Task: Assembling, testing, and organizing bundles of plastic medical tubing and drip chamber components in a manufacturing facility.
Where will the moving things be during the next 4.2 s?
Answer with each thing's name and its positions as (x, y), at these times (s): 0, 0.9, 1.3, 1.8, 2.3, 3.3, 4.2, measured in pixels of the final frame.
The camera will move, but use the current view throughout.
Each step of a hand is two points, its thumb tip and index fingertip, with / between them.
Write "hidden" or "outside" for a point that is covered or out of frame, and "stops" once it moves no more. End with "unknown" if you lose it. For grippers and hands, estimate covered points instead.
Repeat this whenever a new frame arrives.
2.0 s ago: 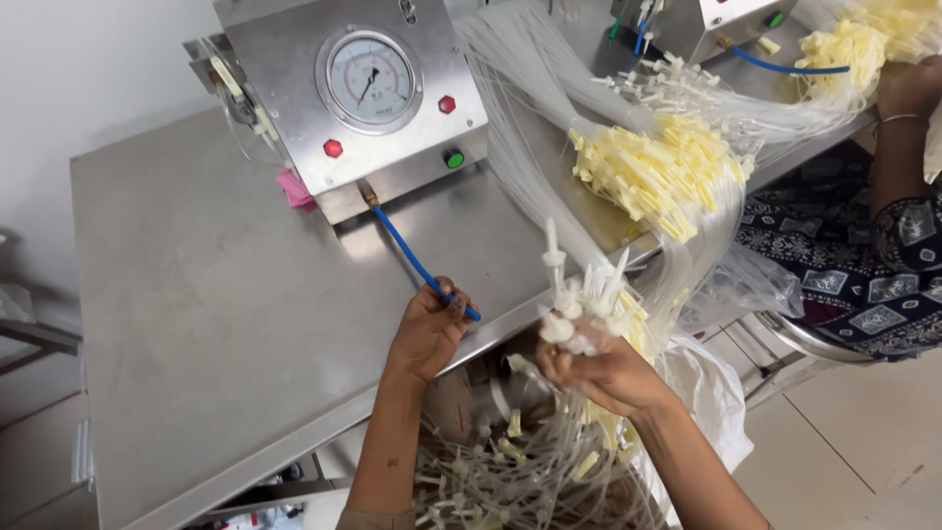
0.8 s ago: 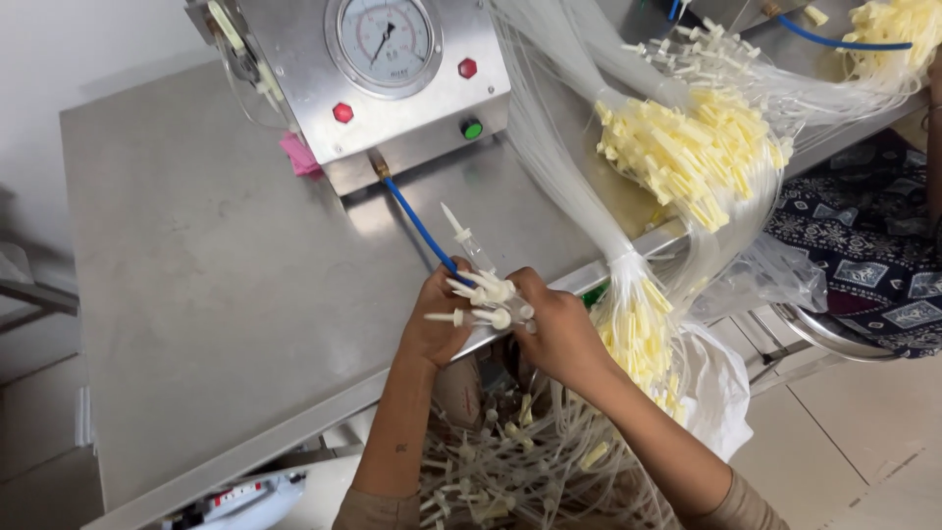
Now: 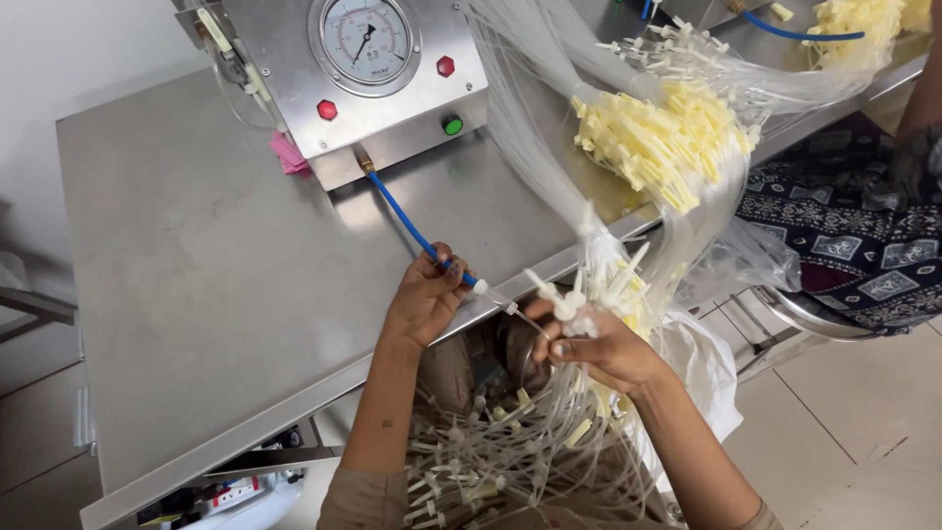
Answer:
bunch of clear drip tubes with white spikes: (580, 311) (565, 306) (583, 325) (555, 323) (562, 316) (605, 318) (586, 334)
left hand: (459, 266)/(447, 263) (464, 268)/(450, 267) (459, 269)/(445, 267) (547, 361)/(525, 233) (528, 293)/(528, 262) (602, 341)/(548, 249) (545, 310)/(544, 226)
right hand: (550, 349)/(534, 318) (537, 327)/(534, 305) (554, 356)/(550, 338) (536, 359)/(532, 333) (552, 326)/(551, 313) (603, 328)/(603, 331) (555, 371)/(545, 325)

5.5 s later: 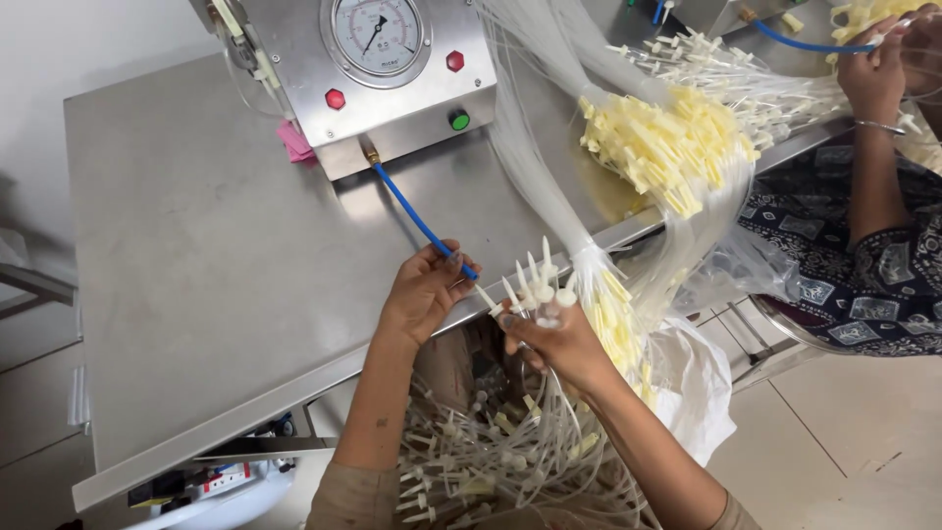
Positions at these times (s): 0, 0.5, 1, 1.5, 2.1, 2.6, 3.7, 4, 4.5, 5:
bunch of clear drip tubes with white spikes: (537, 302) (513, 272) (531, 276) (575, 287) (558, 282) (552, 302) (561, 306) (565, 309) (557, 293) (559, 313)
right hand: (504, 317)/(504, 309) (487, 296)/(492, 299) (508, 281)/(495, 282) (530, 320)/(539, 285) (519, 302)/(531, 279) (532, 322)/(524, 309) (540, 336)/(538, 315) (532, 348)/(535, 313) (521, 324)/(537, 289) (532, 336)/(526, 314)

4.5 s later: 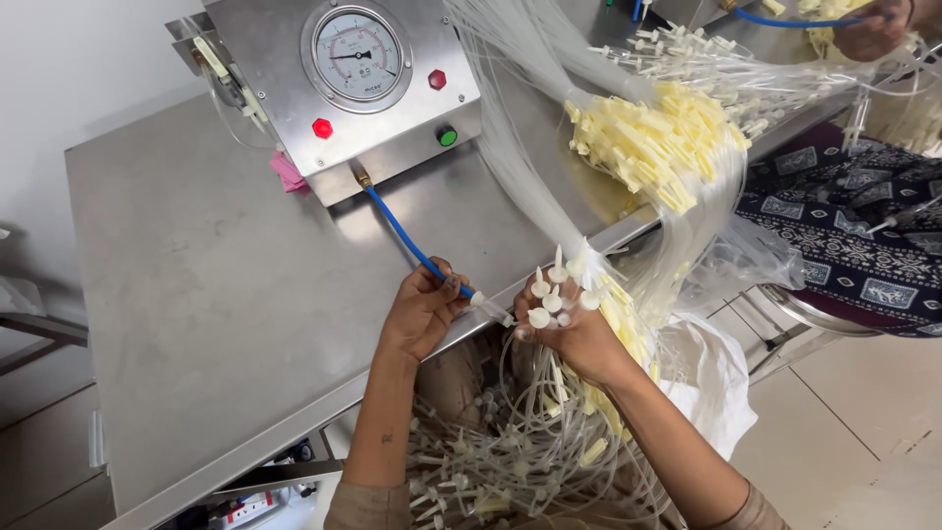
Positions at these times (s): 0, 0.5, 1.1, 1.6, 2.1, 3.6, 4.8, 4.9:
bunch of clear drip tubes with white spikes: (553, 302) (557, 322) (487, 305) (521, 282) (583, 311) (539, 315) (579, 308) (576, 307)
right hand: (520, 336)/(533, 300) (531, 348)/(523, 326) (493, 318)/(493, 274) (498, 286)/(493, 286) (547, 366)/(526, 324) (512, 333)/(495, 341) (548, 362)/(527, 329) (540, 357)/(521, 324)

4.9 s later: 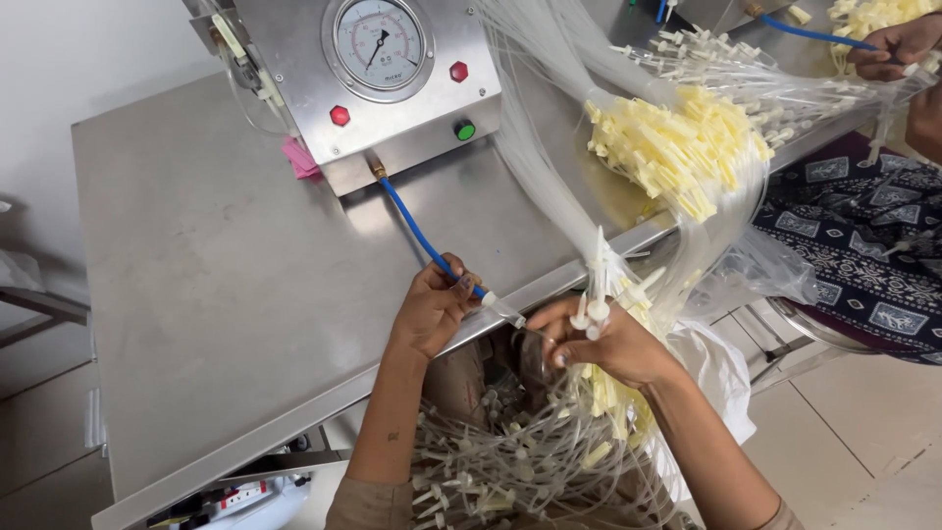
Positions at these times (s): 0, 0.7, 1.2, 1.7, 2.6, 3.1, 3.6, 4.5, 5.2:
bunch of clear drip tubes with white spikes: (593, 312) (564, 304) (571, 357) (516, 291) (581, 316) (599, 298) (566, 287) (548, 336) (523, 292)
right hand: (553, 361)/(536, 327) (528, 334)/(530, 333) (544, 382)/(529, 370) (499, 315)/(505, 294) (566, 365)/(554, 335) (552, 339)/(565, 319) (537, 318)/(543, 320) (530, 344)/(522, 364) (501, 297)/(496, 325)

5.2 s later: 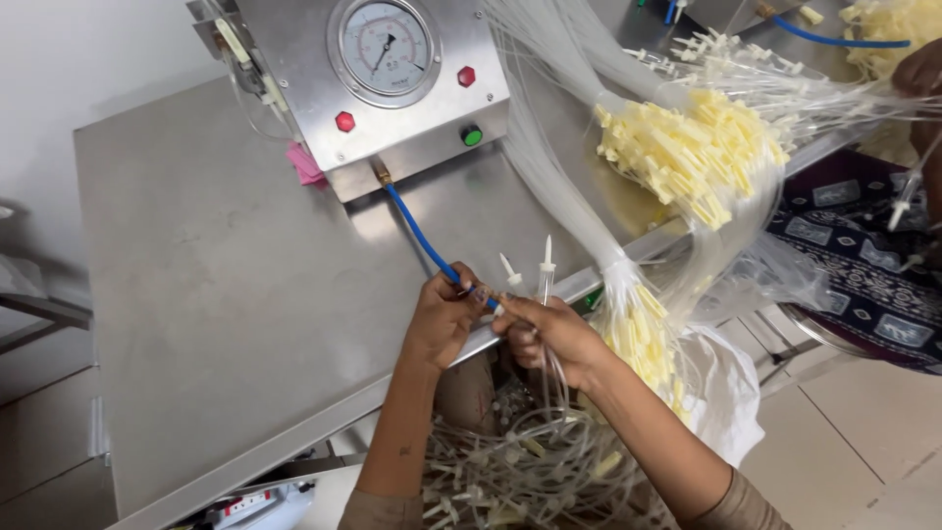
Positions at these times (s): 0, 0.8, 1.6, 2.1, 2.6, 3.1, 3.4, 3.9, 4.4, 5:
bunch of clear drip tubes with white spikes: (533, 294) (613, 317) (575, 308) (596, 350) (562, 332) (498, 312) (518, 287) (596, 328) (602, 312) (592, 307)
right hand: (510, 299)/(505, 328) (564, 348)/(569, 339) (543, 335)/(551, 341) (578, 358)/(560, 359) (549, 331)/(553, 347) (495, 322)/(507, 294) (499, 300)/(509, 290) (571, 360)/(556, 331) (565, 350)/(552, 333) (552, 338)/(556, 331)

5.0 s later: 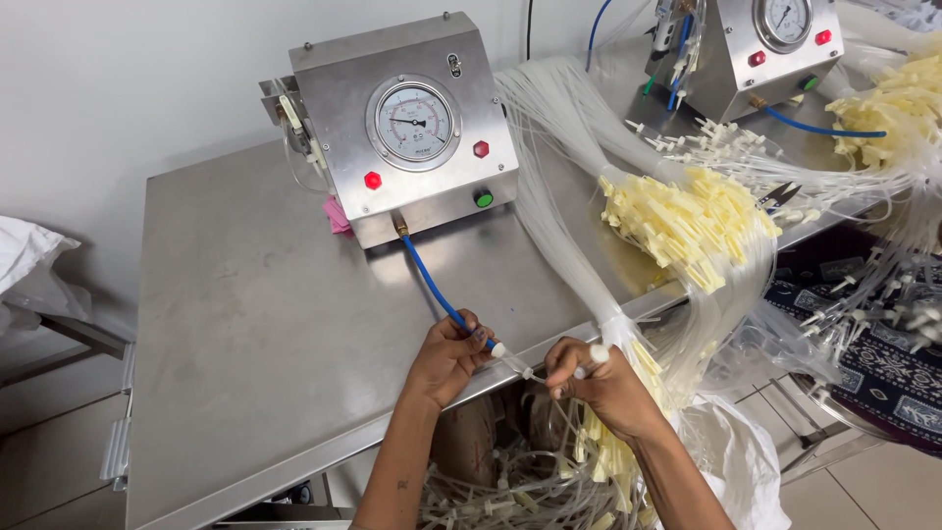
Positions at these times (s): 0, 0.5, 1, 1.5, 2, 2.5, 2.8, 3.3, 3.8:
bunch of clear drip tubes with white spikes: (590, 362) (566, 375) (522, 374) (495, 341) (525, 359) (521, 363) (519, 365) (520, 377) hidden
left hand: (485, 331)/(471, 330) (481, 329)/(469, 327) (482, 326)/(470, 323) (484, 329)/(470, 322) (481, 321)/(470, 317) (481, 326)/(469, 322) (482, 327)/(470, 322) (488, 334)/(478, 327) (500, 352)/(501, 359)
right hand: (551, 390)/(555, 383) (547, 405)/(551, 400) (519, 374)/(525, 387) (501, 334)/(503, 360) (560, 403)/(554, 374) (539, 384)/(548, 379) (538, 378)/(552, 373) (537, 388)/(550, 383) (592, 400)/(593, 396)

